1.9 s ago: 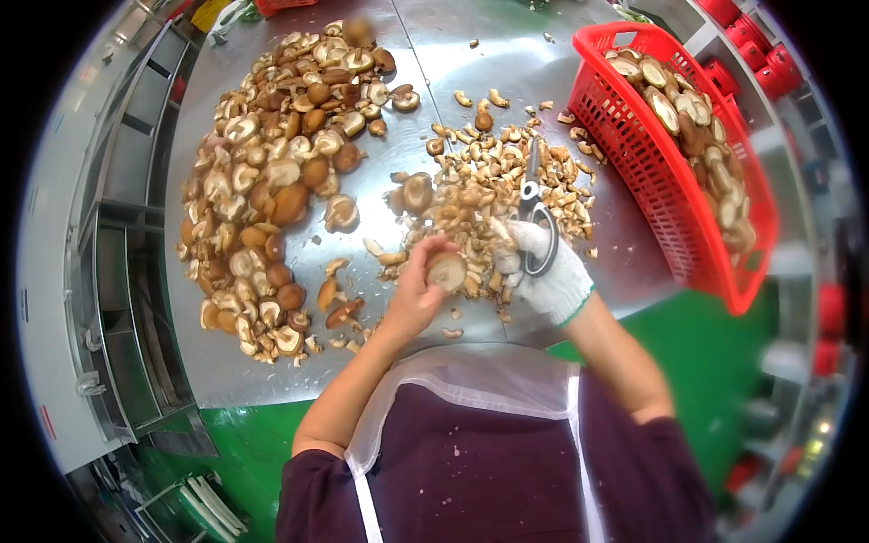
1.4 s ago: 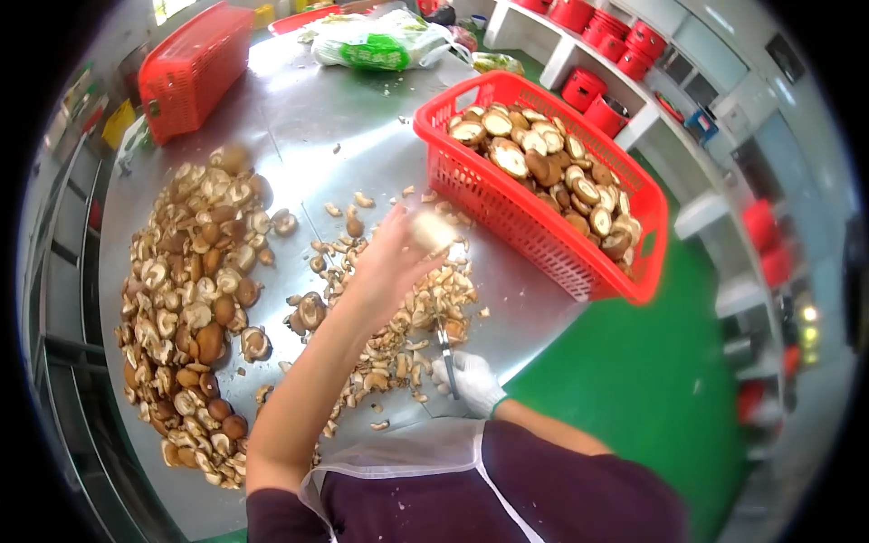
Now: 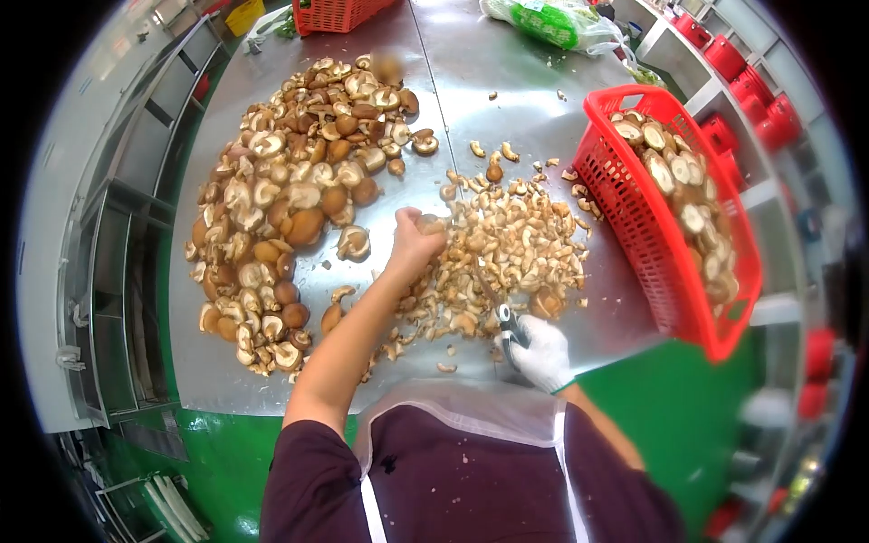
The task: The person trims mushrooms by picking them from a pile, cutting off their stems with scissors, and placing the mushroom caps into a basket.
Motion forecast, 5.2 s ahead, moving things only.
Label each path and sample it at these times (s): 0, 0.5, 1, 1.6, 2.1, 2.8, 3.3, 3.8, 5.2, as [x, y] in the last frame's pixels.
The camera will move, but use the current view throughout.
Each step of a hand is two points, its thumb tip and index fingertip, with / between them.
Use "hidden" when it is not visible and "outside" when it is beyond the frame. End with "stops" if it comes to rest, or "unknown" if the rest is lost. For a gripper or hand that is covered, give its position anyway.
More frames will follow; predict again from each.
black and white scissors: [505, 316] [502, 306] [509, 301] [505, 298] [550, 317] [536, 333] [483, 343] [482, 341] [481, 303]
brown shiitake mushroom: [432, 225] [441, 258] [457, 266] [461, 276] [513, 240] hidden hidden hidden hidden
shiitake mushroom with pale underside: [353, 243] [353, 243] [353, 243] [353, 243] [353, 243] [353, 243] [353, 243] [353, 243] [440, 263]
left hand: [441, 237]/[422, 215] [440, 281]/[430, 234] [451, 288]/[449, 246] [454, 292]/[457, 256] [502, 221]/[515, 215] [375, 258]/[375, 244] [353, 237]/[353, 228] [344, 246]/[354, 231] [446, 273]/[434, 246]
right hand: [501, 338]/[517, 339] [508, 329]/[524, 323] [525, 322]/[540, 310] [525, 314]/[542, 312] [529, 334]/[530, 343] [514, 338]/[514, 335] [485, 365]/[501, 359] [484, 362]/[501, 358] [488, 324]/[505, 326]

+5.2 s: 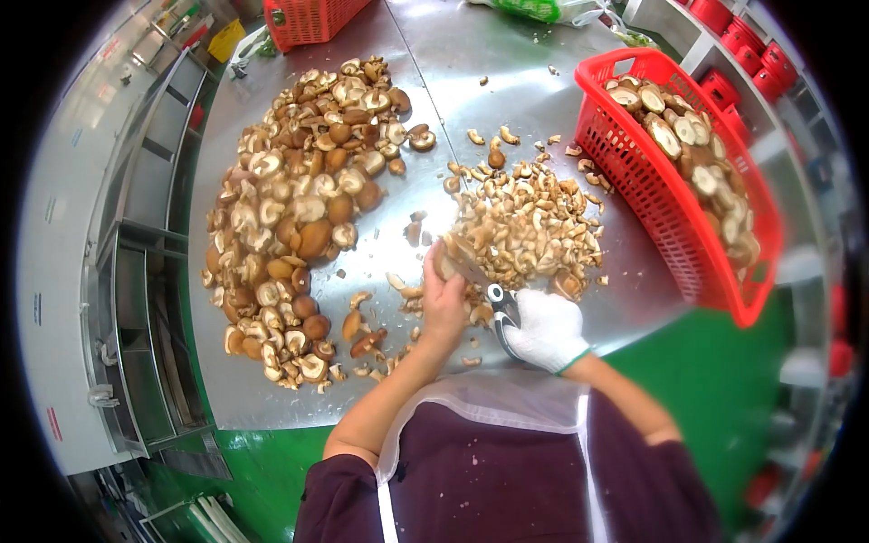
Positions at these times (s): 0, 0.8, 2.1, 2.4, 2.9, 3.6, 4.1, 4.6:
black and white scissors: [496, 295] [501, 302] [622, 209] [578, 255] [586, 317] [533, 315] [501, 319] [502, 304]
shiitake mushroom with pale underside: [449, 259] [462, 267] [464, 274] [442, 242] [527, 166] hidden hidden hidden
golden-brown shiitake mushroom: [352, 324] [352, 324] [352, 324] [352, 324] [352, 324] [352, 324] [367, 276] [450, 275]
left hand: [456, 268]/[441, 242] [444, 265]/[453, 247] [459, 269]/[464, 255] [442, 244]/[443, 227] [530, 168]/[527, 153] [341, 294]/[335, 287] [364, 277]/[370, 261] [439, 284]/[450, 255]
right hand: [504, 315]/[523, 315] [501, 328]/[518, 332] [586, 241]/[582, 235] [557, 270]/[561, 268] [563, 334]/[561, 330] [522, 345]/[523, 341] [502, 346]/[512, 327] [514, 327]/[526, 311]

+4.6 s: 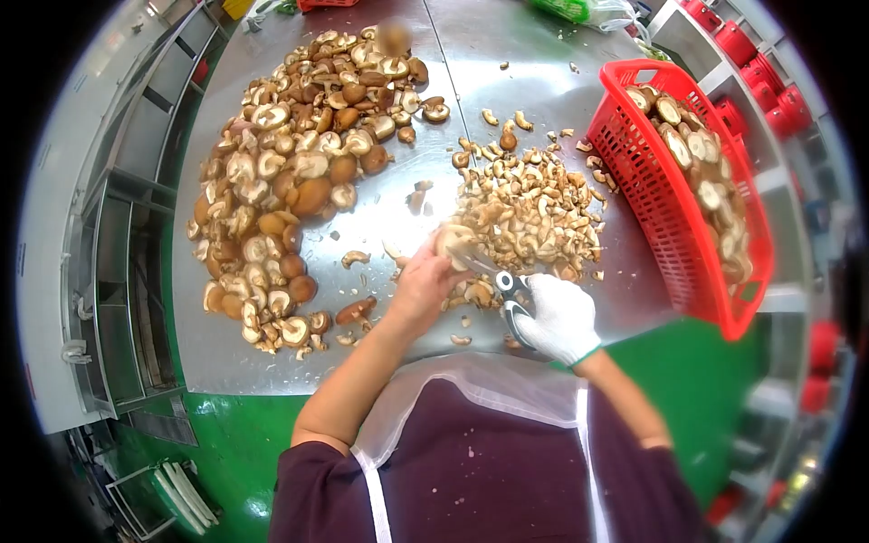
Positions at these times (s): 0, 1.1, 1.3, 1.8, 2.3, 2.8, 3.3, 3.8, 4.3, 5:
black and white scissors: [505, 282] [521, 297] [507, 298] [497, 294] [487, 297] [524, 283] [574, 299] [575, 304] [574, 300] [544, 308]
golden-brown shiitake mushroom: [456, 246] hidden hidden [418, 308] [447, 318] [433, 306] [595, 172] hidden hidden hidden
dark brown shiitake mushroom: [354, 311] [354, 311] [357, 302] [430, 262] [443, 259] [442, 258] [621, 160] hidden hidden hidden
small brown shiitake mushroom: hidden hidden hidden hidden hidden hidden hidden hidden [340, 167] [409, 227]
left hand: [445, 254]/[458, 226] [342, 311]/[340, 292] [352, 311]/[351, 291] [426, 264]/[433, 263] [443, 273]/[449, 266] [435, 266]/[442, 258] [608, 123]/[616, 143] [546, 212]/[548, 207] [350, 178]/[349, 170] [394, 218]/[407, 197]
right hand: [515, 307]/[528, 292] [511, 320]/[529, 322] [501, 324]/[521, 322] [508, 314]/[520, 303] [497, 319]/[515, 316] [514, 306]/[529, 310] [556, 309]/[562, 309] [558, 305]/[560, 309] [555, 309]/[554, 311] [531, 311]/[540, 305]

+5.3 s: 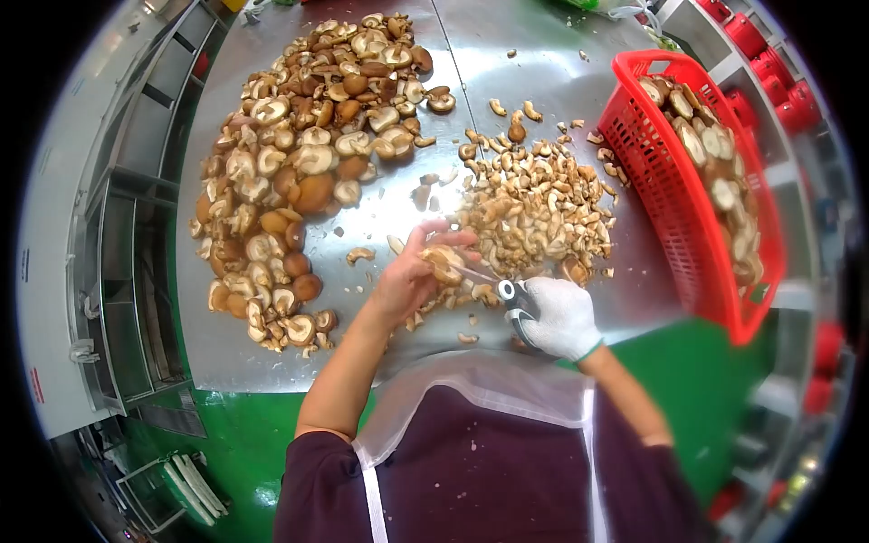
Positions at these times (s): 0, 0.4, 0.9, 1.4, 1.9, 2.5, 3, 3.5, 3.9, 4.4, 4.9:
black and white scissors: [506, 291] [515, 302] [503, 303] [497, 316] [548, 284] [567, 307] [567, 311] [565, 306] [565, 304] [512, 303] [501, 263]
small brown shiitake mushroom: [443, 263] [455, 274] [454, 276] [459, 279] [451, 267] [511, 249] hidden hidden hidden hidden hidden
large brown shiitake mushroom: [314, 193] [314, 193] [314, 193] [314, 193] [314, 193] [314, 193] [314, 193] [332, 201] [350, 210] [380, 225] [386, 234]
left hand: [431, 265]/[448, 221] [448, 276]/[469, 234] [436, 235]/[466, 235] [446, 235]/[469, 250] [459, 262]/[458, 243] [513, 224]/[523, 225] [645, 144]/[632, 125] [328, 201]/[328, 180] [348, 205]/[322, 182] [344, 204]/[379, 194] [380, 222]/[371, 196]
right hand: [517, 313]/[530, 301] [530, 322]/[544, 312] [517, 325]/[535, 322] [511, 332]/[532, 338] [533, 308]/[540, 314] [551, 316]/[556, 311] [548, 316]/[552, 314] [549, 313]/[548, 311] [548, 311]/[548, 311] [512, 314]/[521, 301] [491, 294]/[511, 296]

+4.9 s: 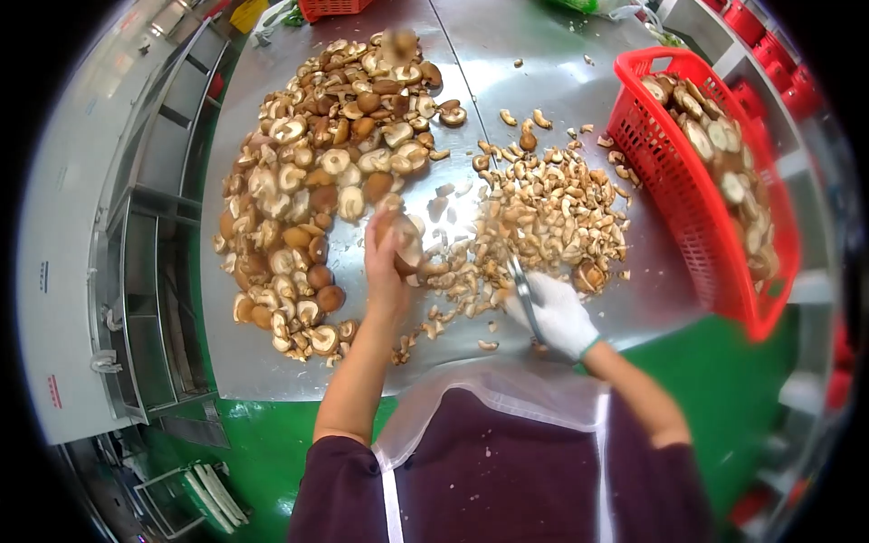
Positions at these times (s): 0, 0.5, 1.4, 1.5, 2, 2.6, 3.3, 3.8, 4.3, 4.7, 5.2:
black and white scissors: [516, 269] [477, 263] [479, 293] [481, 292] [486, 293] [509, 262] [590, 305] [590, 309] [593, 309] [588, 309] [578, 303]
large brown shiitake mushroom: [405, 244] [412, 256] [435, 263] [435, 266] [441, 271] [432, 272] [578, 224] [622, 182] [808, 214] hidden hidden
left hand: [398, 233]/[389, 209] [374, 244]/[399, 220] [401, 252]/[426, 228] [402, 254]/[424, 232] [408, 260]/[433, 239] [404, 256]/[432, 243] [579, 205]/[583, 209] [636, 194]/[641, 221] [792, 192]/[777, 188] [533, 192]/[538, 187] [342, 278]/[340, 265]
right hand: [507, 299]/[527, 301] [482, 289]/[499, 281] [492, 322]/[515, 311] [495, 318]/[518, 309] [501, 316]/[523, 308] [506, 293]/[509, 305] [572, 318]/[572, 318] [572, 323]/[572, 319] [577, 323]/[573, 318] [571, 322]/[573, 318] [561, 320]/[562, 316]

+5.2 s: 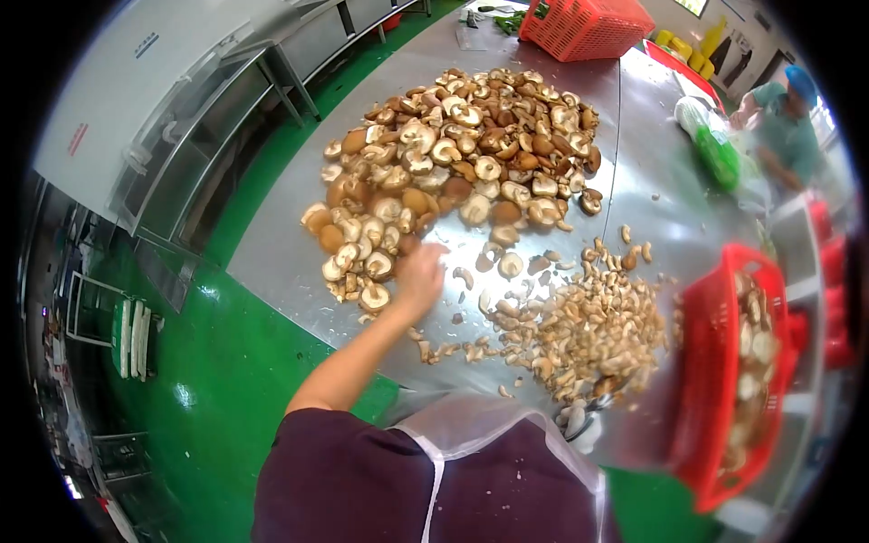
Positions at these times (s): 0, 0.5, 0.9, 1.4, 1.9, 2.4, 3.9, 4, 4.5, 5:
black and white scissors: [595, 405] [594, 406] [567, 366] [557, 364] [558, 356] [600, 409] [602, 406] [594, 401] [589, 376] [578, 359]
small round shiitake mushroom: hidden [469, 222] [543, 296] [562, 303] [560, 305] [592, 311] hidden hidden hidden hidden
pale shiitake mushroom: hidden hidden hidden hidden hidden hidden [477, 227] [505, 239] [578, 307] [581, 315]
left hand: [440, 262]/[445, 252] [476, 224]/[475, 218] [532, 270]/[551, 270] [553, 307]/[564, 285] [552, 308]/[562, 282] [599, 289]/[607, 296] [485, 220]/[485, 210] [503, 233]/[505, 229] [571, 311]/[578, 290] [577, 323]/[580, 297]
right hand: [576, 409]/[575, 407] [574, 407]/[575, 407] [564, 383]/[575, 382] [551, 388]/[558, 392] [549, 379]/[558, 385] [578, 407]/[580, 408] [580, 408]/[581, 410] [575, 407]/[583, 408] [583, 397]/[592, 396] [569, 380]/[582, 387]

